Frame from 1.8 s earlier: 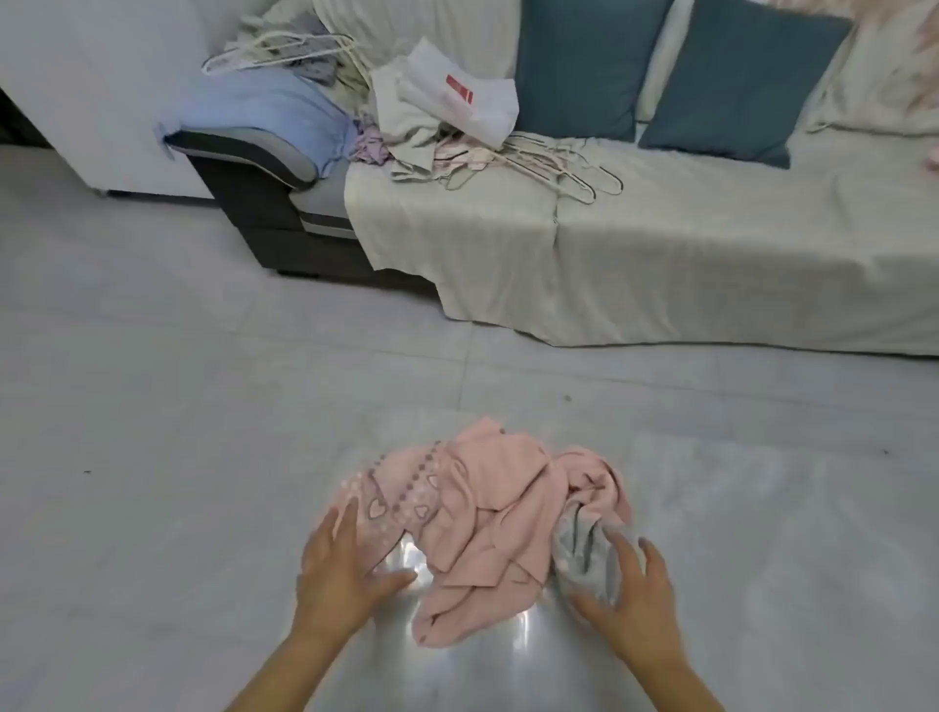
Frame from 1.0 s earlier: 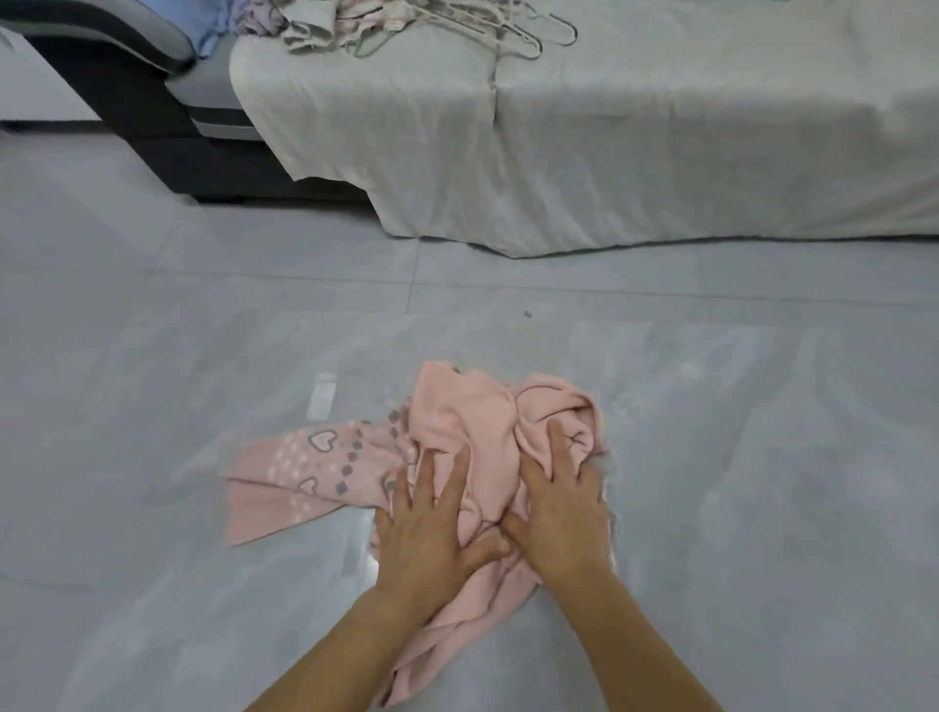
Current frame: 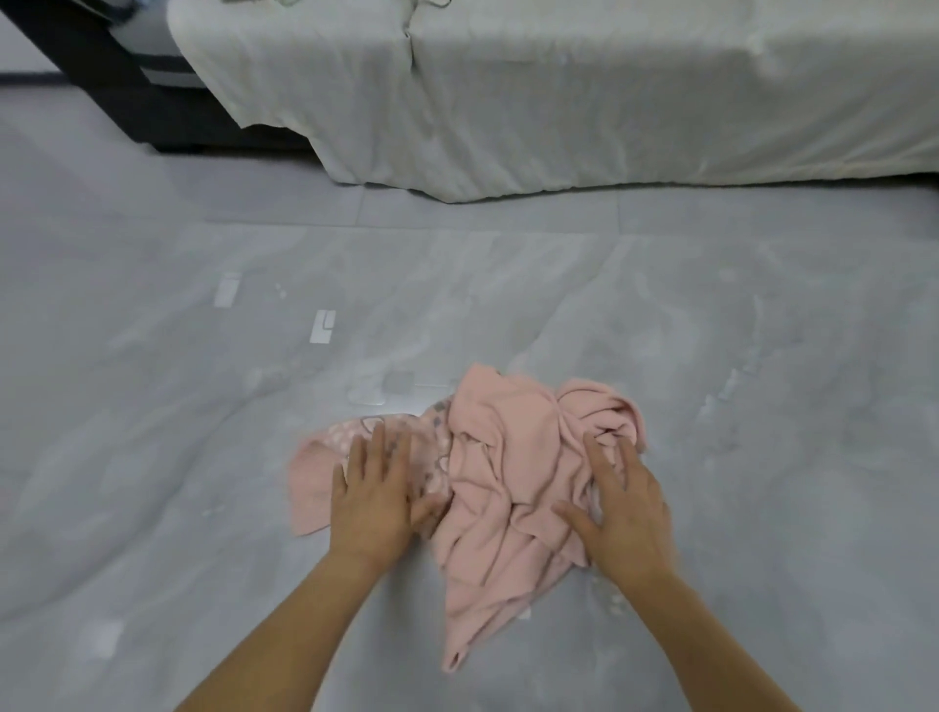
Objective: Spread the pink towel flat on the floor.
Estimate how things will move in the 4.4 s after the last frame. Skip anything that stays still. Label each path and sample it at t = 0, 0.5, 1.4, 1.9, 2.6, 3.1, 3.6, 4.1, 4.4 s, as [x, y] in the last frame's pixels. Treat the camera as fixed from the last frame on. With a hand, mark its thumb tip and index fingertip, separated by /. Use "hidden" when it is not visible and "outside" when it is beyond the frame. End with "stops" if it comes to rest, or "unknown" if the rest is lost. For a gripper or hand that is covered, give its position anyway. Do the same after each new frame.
pink towel with heart pattern: [502, 477] [478, 506] [394, 483] [354, 485] [361, 451] [283, 458] [210, 455] [222, 468] [225, 476]
left hand: [447, 488]/[395, 421] [370, 468]/[334, 411] [246, 374]/[228, 394] [191, 384]/[213, 376] [77, 446]/[81, 468] [44, 491]/[35, 521] [32, 480]/[37, 504] [88, 474]/[70, 455] [109, 482]/[85, 456]
right hand: [559, 496]/[590, 436] [434, 446]/[454, 411] [290, 383]/[294, 388] [212, 388]/[209, 395] [296, 300]/[305, 294] [156, 265]/[169, 277] [116, 293]/[117, 296] [113, 377]/[109, 333] [126, 390]/[129, 348]

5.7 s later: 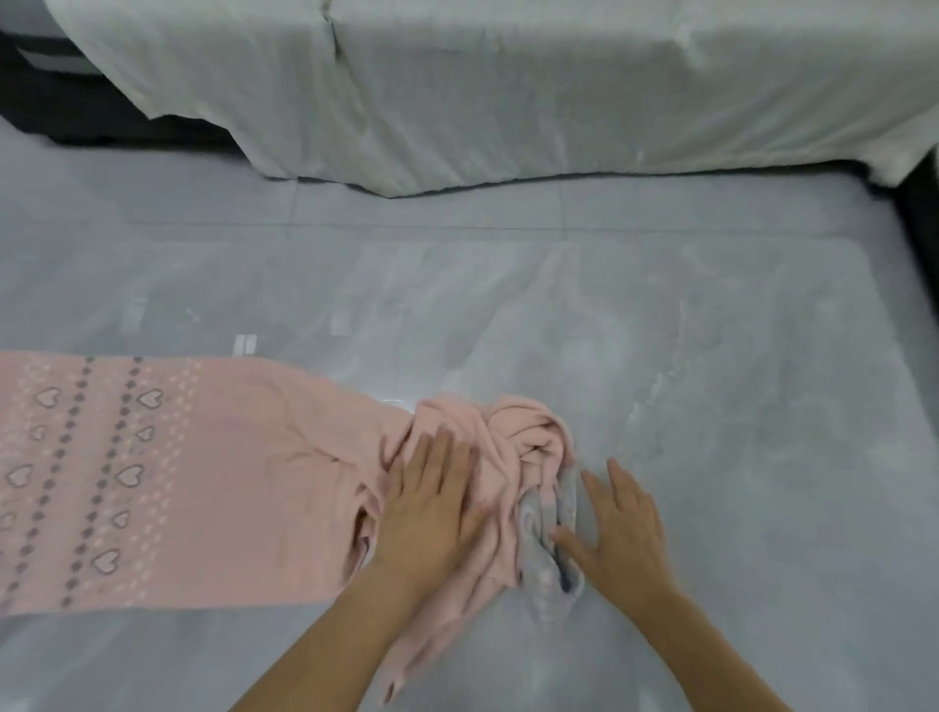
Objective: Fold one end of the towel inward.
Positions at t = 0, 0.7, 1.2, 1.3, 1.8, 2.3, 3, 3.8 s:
pink towel with heart pattern: [359, 477] [471, 479] [466, 468] [454, 470] [475, 466] [521, 470] [588, 546] [517, 491]
left hand: [487, 493]/[463, 447] [619, 543]/[597, 477] [593, 493]/[567, 462] [563, 509]/[557, 463] [651, 514]/[660, 444] [739, 536]/[731, 476] [815, 380]/[787, 394] [552, 414]/[534, 371]
right hand: [550, 526]/[583, 467] [735, 512]/[748, 534] [723, 484]/[784, 463] [711, 523]/[783, 506] [780, 532]/[774, 542] [920, 496]/[924, 501] outside/[931, 488] [736, 508]/[814, 491]

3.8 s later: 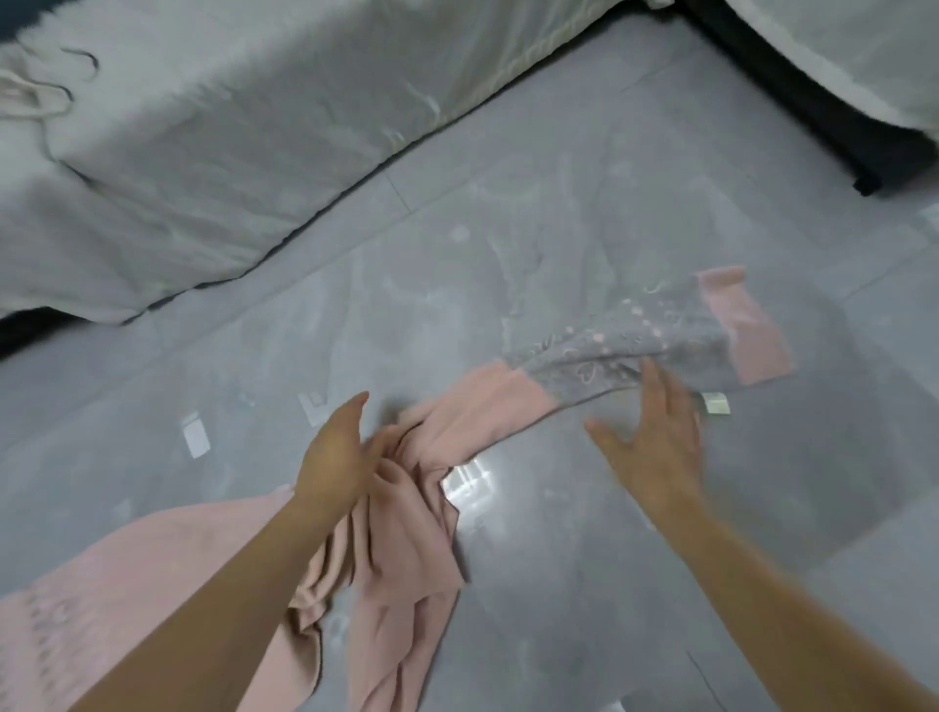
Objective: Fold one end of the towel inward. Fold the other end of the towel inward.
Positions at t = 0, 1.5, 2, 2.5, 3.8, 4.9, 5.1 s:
pink towel with heart pattern: [399, 514] [362, 482] [416, 548] [461, 508] [562, 432] [489, 388] [492, 377]
left hand: [392, 427]/[365, 394] [320, 505]/[300, 484] [471, 452]/[443, 376] [571, 352]/[536, 307] [590, 326]/[558, 322] [429, 392]/[428, 402] [432, 389]/[433, 409]
right hand: [586, 415]/[647, 358] [447, 468]/[489, 408] [514, 487]/[553, 458] [733, 363]/[774, 373] [822, 220]/[838, 207] [680, 263]/[672, 254] [619, 313]/[622, 267]

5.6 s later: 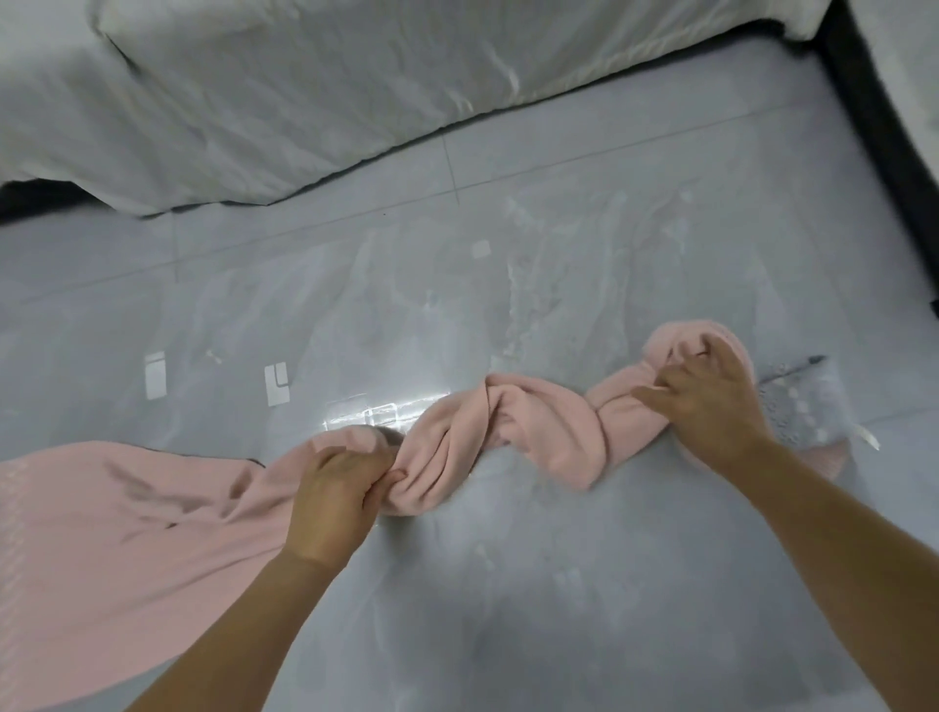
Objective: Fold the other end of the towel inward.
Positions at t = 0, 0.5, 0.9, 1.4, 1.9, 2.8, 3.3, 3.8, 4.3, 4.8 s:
pink towel with heart pattern: [448, 448] [485, 466] [526, 487] [531, 517] [551, 523] [531, 451] [472, 436] [398, 512] [343, 516] [307, 485]
left hand: [391, 466]/[388, 481] [460, 480]/[458, 451] [529, 433]/[511, 412] [577, 408]/[548, 434] [611, 435]/[584, 458] [560, 395]/[550, 347] [495, 390]/[519, 342] [303, 455]/[315, 415] [295, 479]/[281, 476] [244, 390]/[233, 407]
right hand: [669, 392]/[656, 398] [580, 459]/[591, 402] [649, 521]/[638, 531] [640, 500]/[668, 501] [706, 505]/[692, 501] [653, 503]/[692, 509] [520, 484]/[498, 449] [577, 544]/[593, 500] [381, 468]/[399, 433] [394, 388]/[414, 381]

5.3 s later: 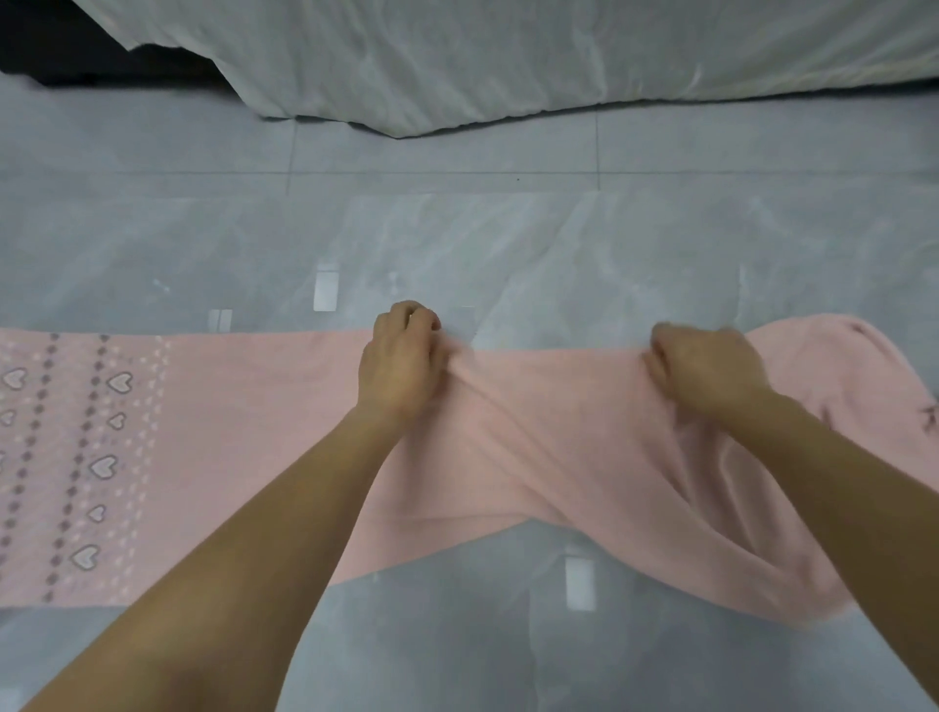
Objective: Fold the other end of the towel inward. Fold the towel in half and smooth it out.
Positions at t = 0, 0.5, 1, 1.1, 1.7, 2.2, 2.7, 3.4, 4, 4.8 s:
pink towel with heart pattern: [506, 440] [492, 421] [484, 424] [477, 426] [501, 461] [617, 541] [835, 555] outside [864, 522] [868, 511]
left hand: [437, 340]/[428, 330] [455, 590]/[462, 536] [439, 546]/[450, 531] [429, 557]/[451, 537] [479, 595]/[495, 546] [733, 428]/[727, 374] outside outside [929, 454]/[898, 429] [938, 387]/[907, 372]
right hand: [649, 343]/[665, 345] [552, 586]/[543, 551] [482, 579]/[479, 530] [478, 562]/[467, 524] [607, 662]/[594, 616] [854, 625]/[864, 631] outside outside outside outside

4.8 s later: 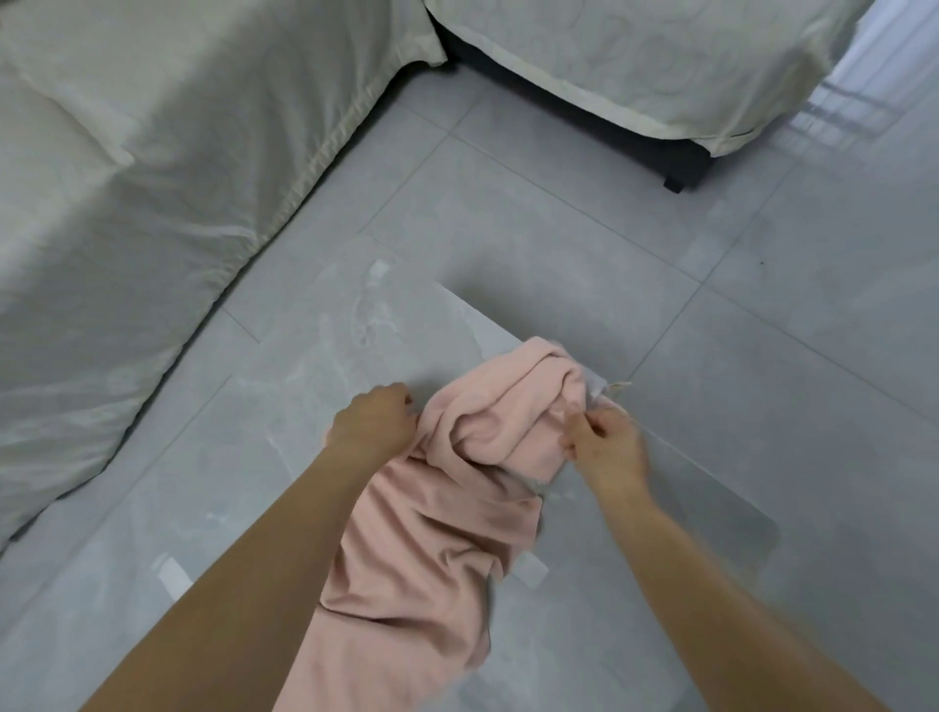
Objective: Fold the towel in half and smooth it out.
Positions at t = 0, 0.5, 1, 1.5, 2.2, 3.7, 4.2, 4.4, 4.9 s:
pink towel with heart pattern: [411, 573] [438, 552] [429, 563] [406, 581] [411, 590] [340, 636] [404, 595] [442, 548] [392, 516]
left hand: [414, 408]/[408, 402] [507, 349]/[488, 365] [483, 289]/[492, 318] [462, 327]/[435, 370] [433, 370]/[490, 354] [242, 591]/[233, 573] [431, 405]/[409, 379] [475, 349]/[449, 332] [578, 399]/[555, 380]
right hand: [563, 408]/[561, 437] [533, 380]/[533, 355] [529, 353]/[534, 357] [538, 384]/[537, 399] [566, 453]/[534, 450] outside/[402, 686] [620, 453]/[660, 437] [618, 419]/[660, 420] [587, 371]/[598, 394]

